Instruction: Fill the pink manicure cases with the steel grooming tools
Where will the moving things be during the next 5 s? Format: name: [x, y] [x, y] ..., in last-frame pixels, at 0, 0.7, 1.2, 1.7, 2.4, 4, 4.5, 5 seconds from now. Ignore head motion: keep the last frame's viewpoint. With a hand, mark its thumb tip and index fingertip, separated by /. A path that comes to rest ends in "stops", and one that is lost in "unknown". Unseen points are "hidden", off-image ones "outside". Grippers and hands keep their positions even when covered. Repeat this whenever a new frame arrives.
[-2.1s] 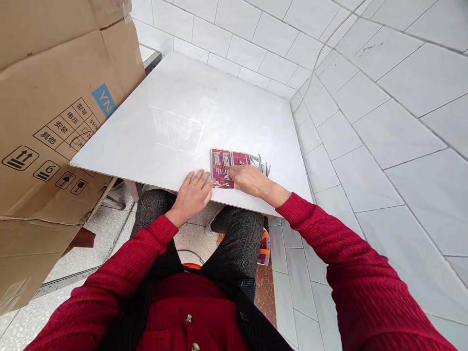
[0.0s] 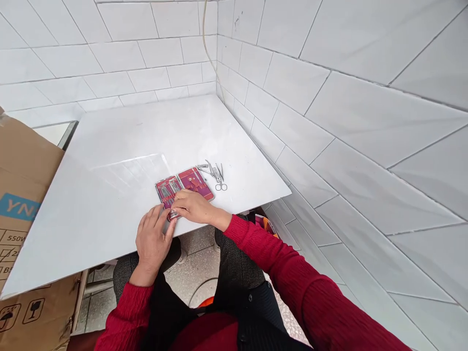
right hand: [172, 210]/[174, 214] [200, 172]/[201, 176] unknown

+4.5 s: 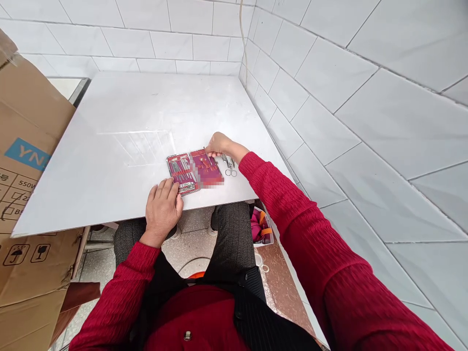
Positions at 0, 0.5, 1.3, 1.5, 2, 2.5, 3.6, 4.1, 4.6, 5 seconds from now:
short steel grooming tool: hidden hidden hidden hidden hidden hidden [225, 151] [225, 149] [221, 148] [212, 146]
right hand: [207, 154]/[208, 156] [210, 158]/[212, 157] [212, 154]/[206, 155] [212, 154]/[206, 155] [213, 154]/[206, 154] [214, 155]/[206, 157] [230, 154]/[227, 152] [229, 153]/[226, 152] [218, 147]/[219, 147] [209, 155]/[208, 147]

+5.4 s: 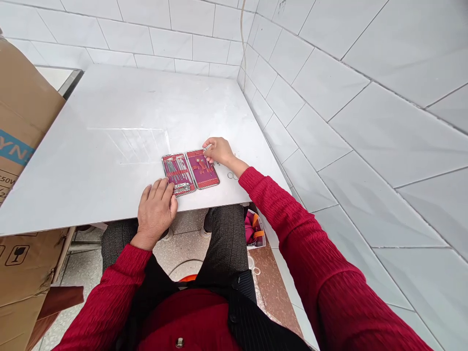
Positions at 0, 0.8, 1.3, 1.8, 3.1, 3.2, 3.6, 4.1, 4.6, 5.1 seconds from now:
short steel grooming tool: [208, 148] [208, 150] [203, 160] hidden hidden hidden hidden hidden hidden hidden
large steel nail clipper: hidden hidden hidden [228, 153] [220, 153] [215, 150] [208, 152] [207, 157] [208, 159] [210, 161]
right hand: [204, 155]/[203, 150] [206, 157]/[203, 152] [206, 160]/[204, 161] [227, 151]/[224, 152] [218, 151]/[220, 148] [212, 150]/[213, 143] [205, 148]/[204, 144] [202, 153]/[201, 149] [211, 152]/[203, 156] [217, 155]/[208, 150]

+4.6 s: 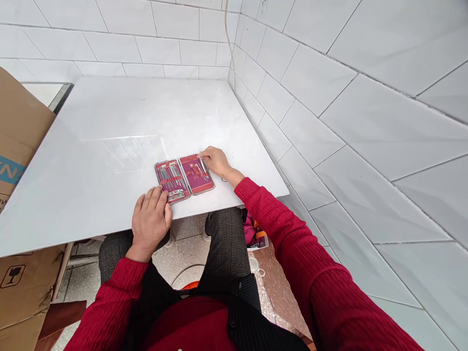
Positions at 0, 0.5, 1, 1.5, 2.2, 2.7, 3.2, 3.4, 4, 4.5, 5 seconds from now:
steel cuticle nipper: [209, 157] [209, 157] [209, 157] [209, 157] [209, 157] [209, 157] [209, 157] [208, 156] [192, 151] [186, 156] [186, 155]
left hand: [168, 205]/[169, 191] [168, 205]/[169, 190] [167, 205]/[170, 190] [167, 204]/[169, 187] [167, 203]/[171, 185] [166, 203]/[169, 188] [169, 194]/[168, 183] [181, 175]/[182, 172] [194, 166]/[193, 168] [194, 164]/[195, 168] [194, 162]/[198, 167]
right hand: [205, 156]/[196, 161] [210, 160]/[200, 154] [216, 181]/[209, 178] [217, 180]/[211, 177] [217, 179]/[211, 177] [219, 167]/[215, 168] [215, 157]/[215, 156] [216, 153]/[217, 157] [204, 149]/[199, 140] [199, 151]/[193, 143] [198, 151]/[193, 142]

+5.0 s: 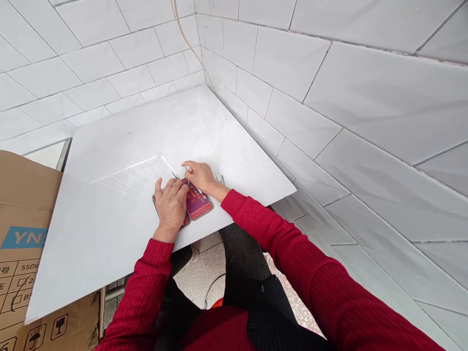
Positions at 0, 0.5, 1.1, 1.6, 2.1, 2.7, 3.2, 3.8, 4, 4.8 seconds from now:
steel cuticle nipper: [180, 178] [182, 179] [186, 183] [185, 184] [189, 186] [191, 194] stops
slanted steel nail clipper: hidden hidden hidden hidden hidden [195, 173] [197, 175] [185, 179] [183, 181] [181, 186]
right hand: [189, 173]/[182, 166] [190, 171]/[183, 167] [191, 170]/[183, 169] [189, 173]/[183, 172] [190, 176]/[191, 184] [201, 171]/[201, 173] [203, 173]/[203, 176] [192, 178]/[193, 180] [192, 180]/[192, 182] [184, 183]/[186, 185]

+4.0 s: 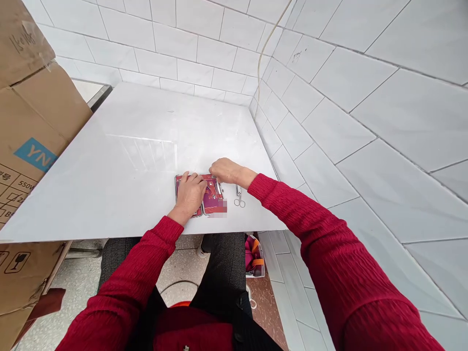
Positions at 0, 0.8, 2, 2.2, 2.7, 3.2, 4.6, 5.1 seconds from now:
medium steel nail clipper: [239, 190] [239, 190] [239, 190] [239, 190] [237, 186] [227, 188] [207, 191] [207, 191]
left hand: [206, 184]/[208, 189] [205, 184]/[208, 188] [179, 210]/[181, 206] [182, 212]/[183, 207] stops
right hand: [219, 176]/[217, 178] [210, 175]/[209, 178] [247, 202]/[245, 205] [248, 200]/[246, 202] [237, 189]/[239, 192] [231, 194]/[232, 195] [239, 201]/[239, 201] [243, 203]/[245, 202]

